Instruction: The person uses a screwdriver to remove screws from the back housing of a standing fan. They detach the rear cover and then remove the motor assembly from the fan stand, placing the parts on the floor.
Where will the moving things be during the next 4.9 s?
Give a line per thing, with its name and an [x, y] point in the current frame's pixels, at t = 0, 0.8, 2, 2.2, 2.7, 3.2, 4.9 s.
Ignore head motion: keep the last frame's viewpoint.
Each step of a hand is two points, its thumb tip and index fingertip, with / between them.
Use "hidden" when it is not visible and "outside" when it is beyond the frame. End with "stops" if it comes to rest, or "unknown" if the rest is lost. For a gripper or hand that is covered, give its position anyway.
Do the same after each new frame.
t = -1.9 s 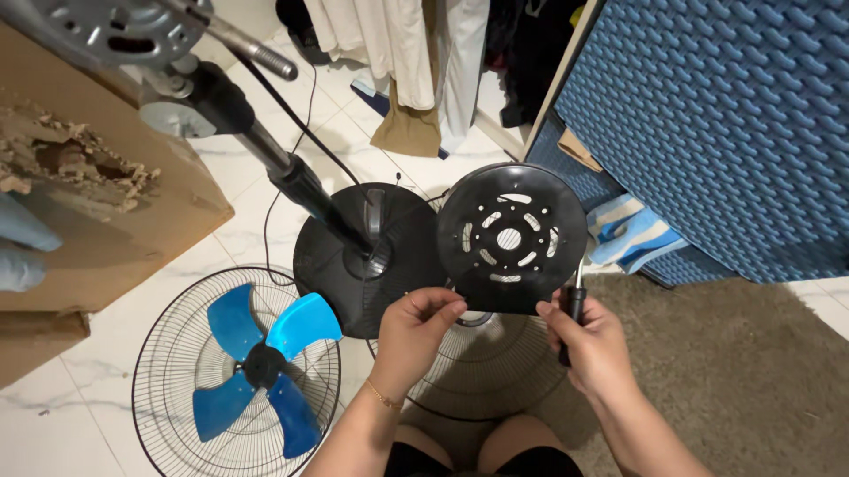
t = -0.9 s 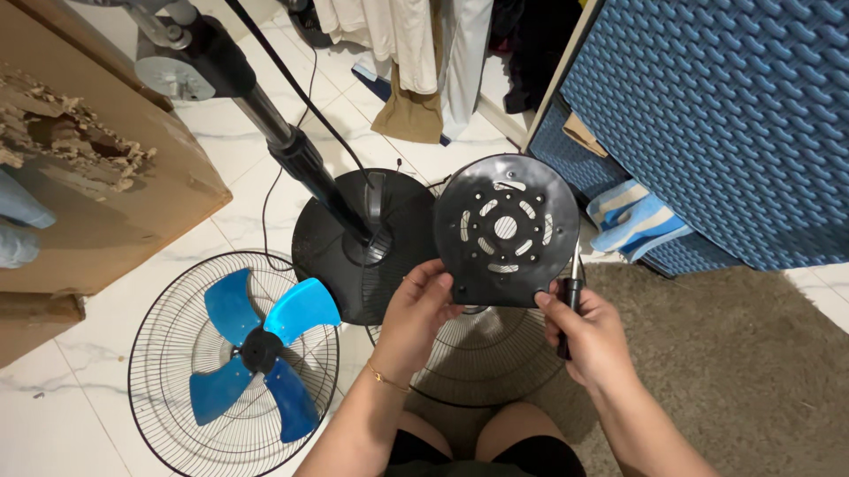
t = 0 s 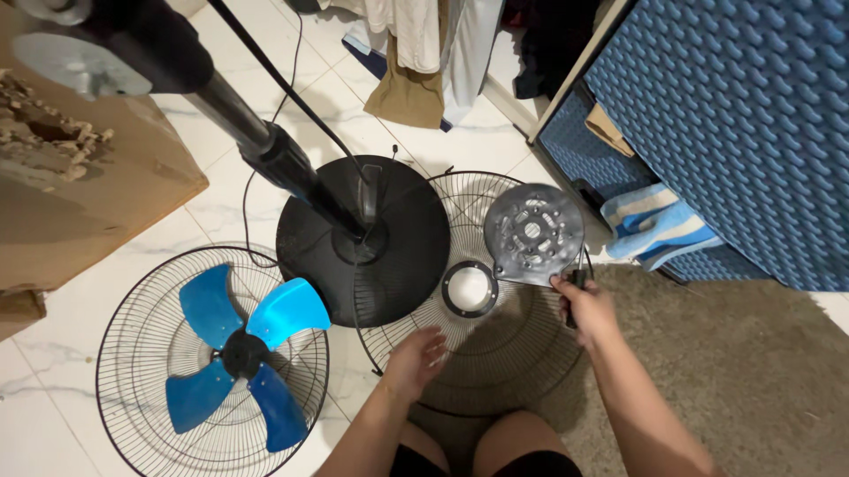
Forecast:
round black slotted cover plate: [533, 232] [503, 239] [479, 227] stops
black-handled screwdriver: [576, 289] [538, 277] hidden hidden hidden hidden hidden
black cup-shaped motor housing: outside outside outside outside outside outside [291, 257]
left hand: [429, 333]/[438, 327] [407, 359]/[413, 354] [298, 269]/[299, 261] [286, 231]/[275, 221] [315, 224]/[269, 224] [322, 238]/[285, 233] [340, 274]/[307, 247]
right hand: [555, 281]/[560, 284] [516, 271]/[525, 284] [472, 299]/[480, 308] [409, 264]/[413, 266] [287, 86]/[291, 90] [309, 21]/[318, 2] [327, 279]/[319, 275]

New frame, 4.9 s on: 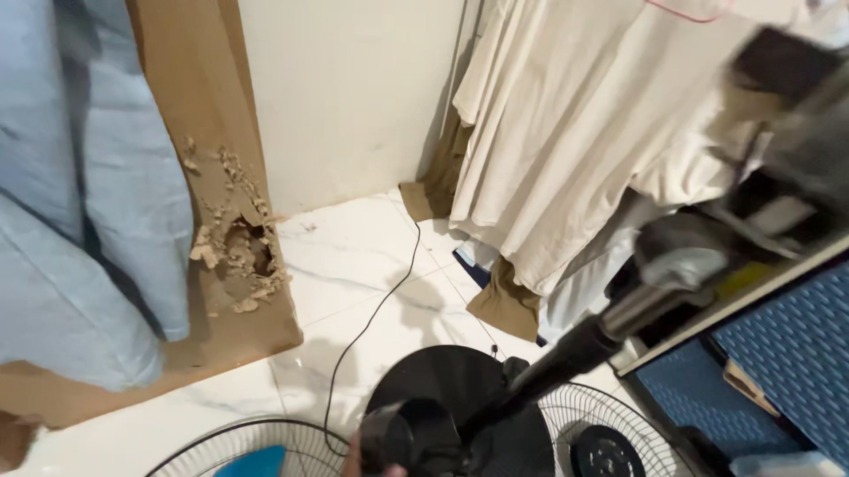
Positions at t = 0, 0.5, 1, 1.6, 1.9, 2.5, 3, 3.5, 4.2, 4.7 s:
black cup-shaped motor housing: [411, 440] [409, 451] [406, 465] [525, 469] [534, 448] [557, 397] [557, 397] hidden hidden hidden
silver fan motor with shaft: [809, 139] [809, 139] [809, 139] [809, 139] [634, 207] [645, 265] [649, 252] [632, 224] [624, 214] [609, 216]

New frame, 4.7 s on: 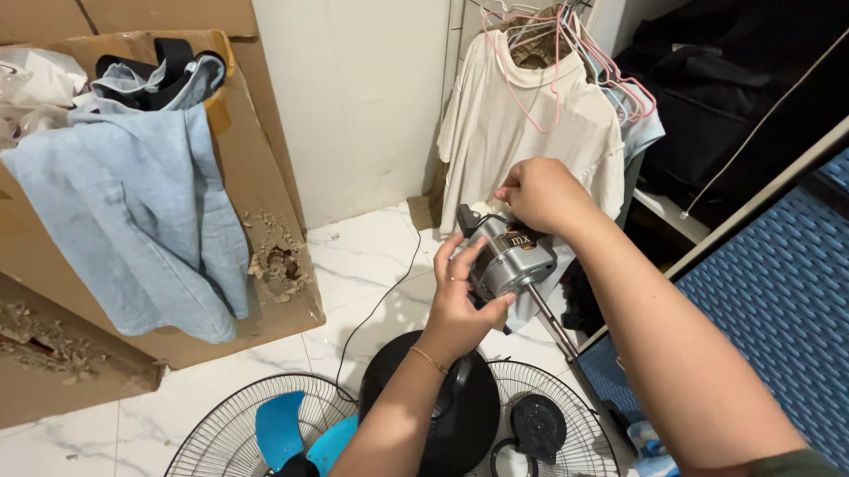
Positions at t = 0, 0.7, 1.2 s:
right hand: [500, 195]/[508, 193] [509, 223]/[507, 214] [536, 229]/[537, 206]

